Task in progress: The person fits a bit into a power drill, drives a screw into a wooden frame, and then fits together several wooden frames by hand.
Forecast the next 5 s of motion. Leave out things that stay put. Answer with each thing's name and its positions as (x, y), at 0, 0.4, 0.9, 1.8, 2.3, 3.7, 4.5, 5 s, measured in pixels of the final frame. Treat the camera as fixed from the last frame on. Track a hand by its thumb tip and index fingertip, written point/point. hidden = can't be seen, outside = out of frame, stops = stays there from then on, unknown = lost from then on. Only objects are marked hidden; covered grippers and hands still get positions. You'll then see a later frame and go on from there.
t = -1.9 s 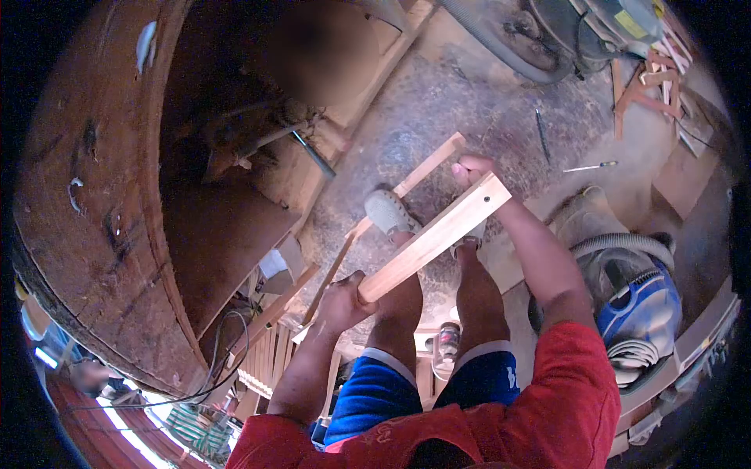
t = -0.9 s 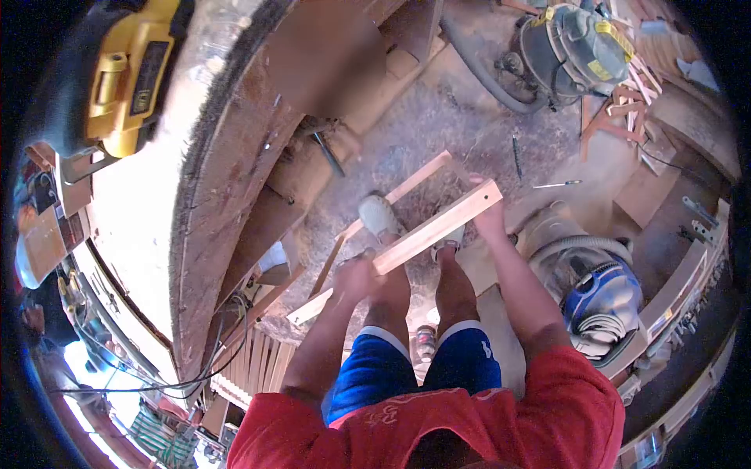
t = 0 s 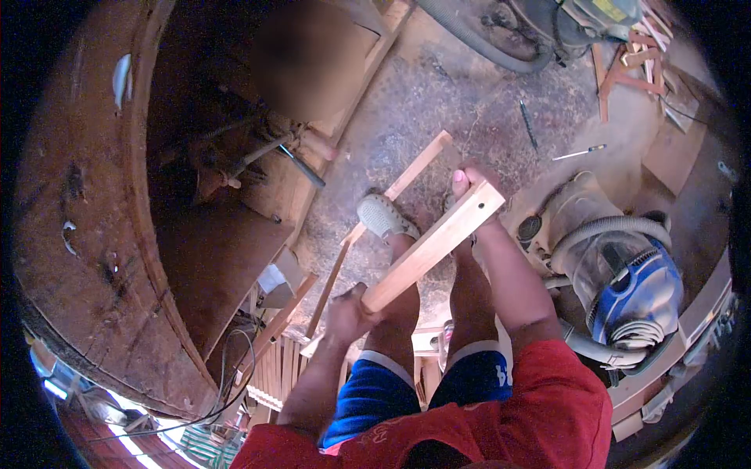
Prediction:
rectangular wooden frame: (422, 256) (423, 253) (420, 248) (339, 317) (337, 309) hidden hidden hidden
left hand: (385, 311)/(367, 296) (386, 311)/(369, 297) (378, 308)/(364, 294) (368, 311)/(360, 294) (333, 345)/(320, 340) unknown
right hand: (455, 169)/(462, 178) (449, 165)/(455, 174) (440, 163)/(450, 165) (385, 307)/(366, 284) (376, 312)/(358, 297) unknown

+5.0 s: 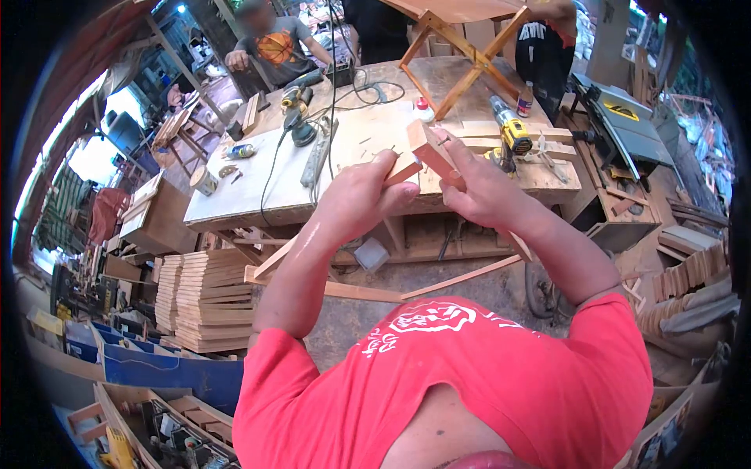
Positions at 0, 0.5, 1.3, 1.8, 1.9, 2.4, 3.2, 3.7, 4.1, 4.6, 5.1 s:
rectangular wooden frame: (428, 182) (408, 180) (391, 124) (545, 134) (537, 127) (454, 85) (460, 52) (465, 50) (464, 55) stops
yellow and black cordless drill: (510, 131) (510, 131) (510, 131) (510, 131) (510, 131) (510, 131) (510, 131) (508, 131) (596, 146) (622, 138) (623, 133)
left hand: (416, 191)/(387, 175) (386, 158)/(365, 103) outside (603, 36)/outside (585, 35)/(549, 5) (445, 38)/outside (460, 7)/(457, 9) outside/(453, 13) outside/(460, 10) stops
right hand: (447, 190)/(438, 133) (389, 164)/(396, 112) outside (584, 45)/(586, 27) (554, 45)/(560, 23) (436, 48)/(468, 20) (529, 172)/(532, 172) (498, 143)/(503, 140) (583, 179)/(579, 158) (616, 182)/(606, 164) (619, 171)/(613, 163)

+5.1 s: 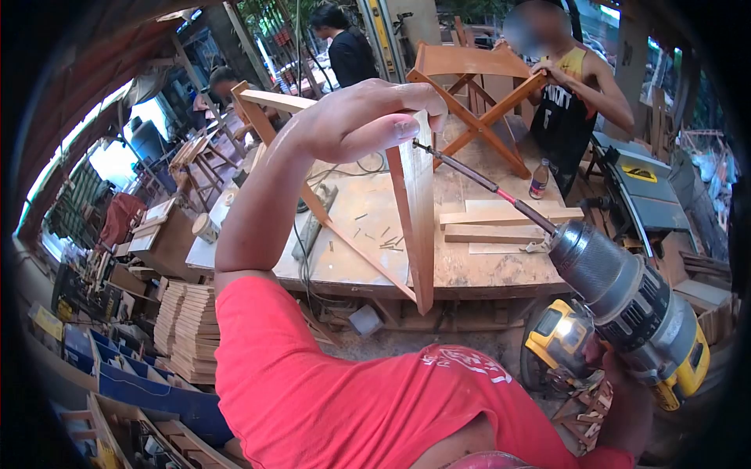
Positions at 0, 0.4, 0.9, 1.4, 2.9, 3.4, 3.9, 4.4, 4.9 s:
rectangular wooden frame: (417, 217) (409, 214) (405, 213) (402, 214) (408, 216) (407, 217) (405, 214) (397, 216) (378, 221)
yellow and black cordless drill: (625, 314) (641, 310) (642, 307) (637, 302) (625, 302) (641, 303) (641, 303) (661, 316) (677, 332)
left hand: (411, 123)/(431, 124) (409, 122)/(426, 123) (415, 119)/(426, 121) (411, 117)/(425, 119) (371, 141)/(362, 131) (373, 142)/(366, 132) (375, 143)/(366, 133) (373, 147)/(361, 139) (353, 151)/(357, 143)
right hand: (603, 355)/(601, 340) (623, 352)/(621, 332) (622, 355)/(620, 328) (618, 357)/(615, 323) (606, 351)/(606, 302) (613, 351)/(616, 311) (612, 349)/(618, 315) (676, 328)/(660, 311) (697, 332)/(684, 316)

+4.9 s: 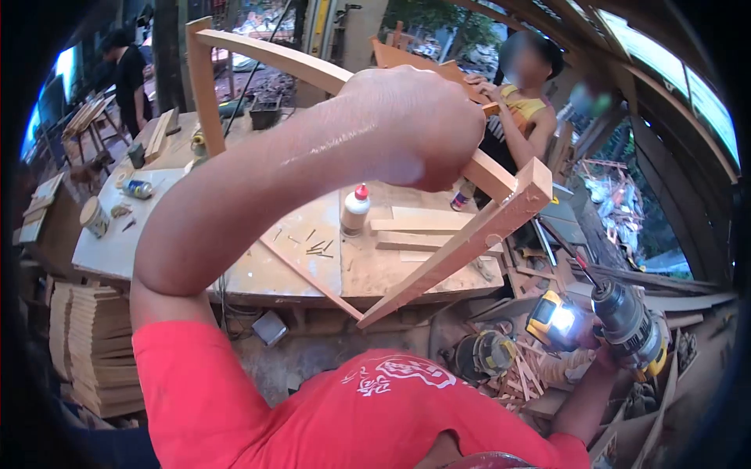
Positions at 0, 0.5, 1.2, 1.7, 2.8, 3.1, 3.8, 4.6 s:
rectangular wooden frame: (460, 251) (464, 246) (439, 243) (440, 249) (460, 244) (463, 243) (475, 244) (464, 275)
yellow and black cordless drill: (616, 322) (613, 333) (590, 332) (603, 304) (419, 240) stops
left hand: (437, 160)/(433, 150) (432, 163)/(428, 150) (416, 159)/(403, 141) (423, 157)/(429, 137) (430, 168)/(432, 145) (430, 166)/(436, 142) (441, 160)/(439, 145) (432, 179)/(433, 157)
right hand: (633, 321)/(619, 312) (638, 324)/(626, 312) (590, 188)/(571, 172) (576, 323)/(565, 307) (409, 253)/(413, 245) (408, 254)/(413, 244) (396, 252)/(406, 244) (398, 251)/(406, 250)

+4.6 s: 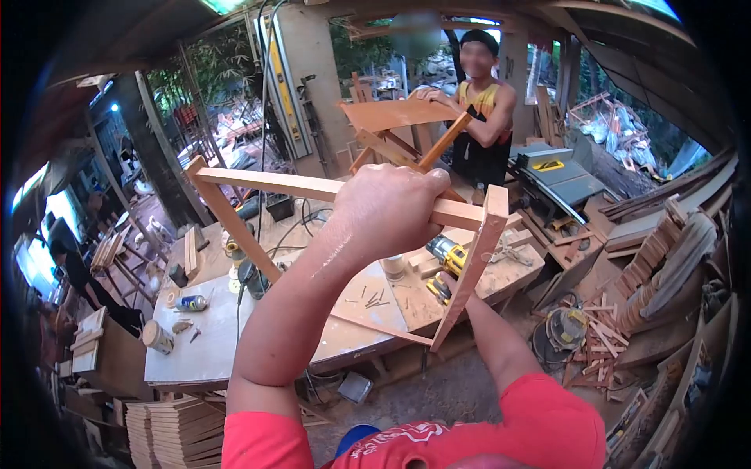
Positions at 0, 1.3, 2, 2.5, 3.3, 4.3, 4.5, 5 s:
rectangular wooden frame: (473, 267) (417, 294) (429, 290) (441, 282) (440, 292) (456, 278) (457, 276) (447, 285)
yellow and black cordless drill: (449, 260) (430, 269) stops
left hand: (425, 216)/(420, 202) (417, 220)/(429, 198) (425, 216)/(429, 196) (467, 218)/(460, 205) (454, 245)/(454, 211) (476, 200)/(474, 181) (478, 201)/(479, 180) (469, 206)/(474, 193)
right hand: (441, 275)/(447, 272) (481, 209)/(513, 166) (472, 229)/(509, 159) (454, 250)/(490, 221) (449, 258)/(495, 218) (466, 274)/(485, 223) (464, 274)/(483, 225) (459, 274)/(476, 228)

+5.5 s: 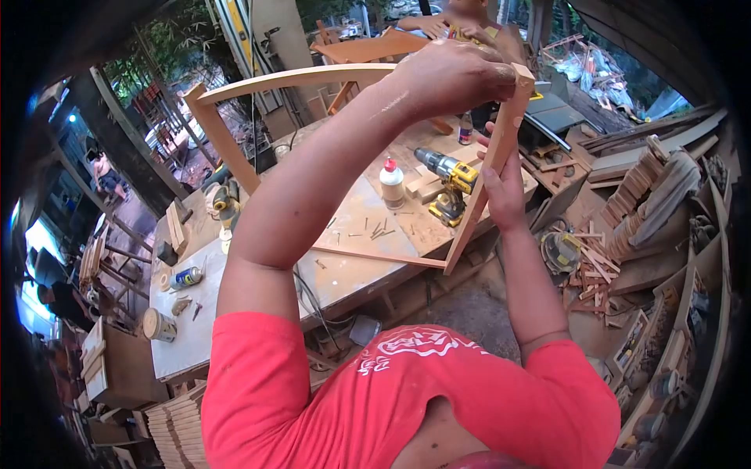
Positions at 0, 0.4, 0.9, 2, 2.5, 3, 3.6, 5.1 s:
rectangular wooden frame: (489, 174) (486, 177) (474, 196) (479, 185) (473, 185) (487, 173) (498, 185) (428, 235)
left hand: (506, 92)/(506, 84) (501, 103)/(504, 95) (510, 115)/(507, 102) (465, 147)/(448, 148) (339, 253)/(342, 259) (290, 256)/(298, 265) (276, 208)/(266, 205) (337, 325)/(336, 328)
right hand: (488, 169)/(504, 124) (488, 167)/(504, 123) (492, 153)/(498, 119) (486, 159)/(491, 128) (487, 160)/(493, 131) (461, 192)/(469, 176) (468, 203)/(471, 196) (501, 220)/(497, 216)

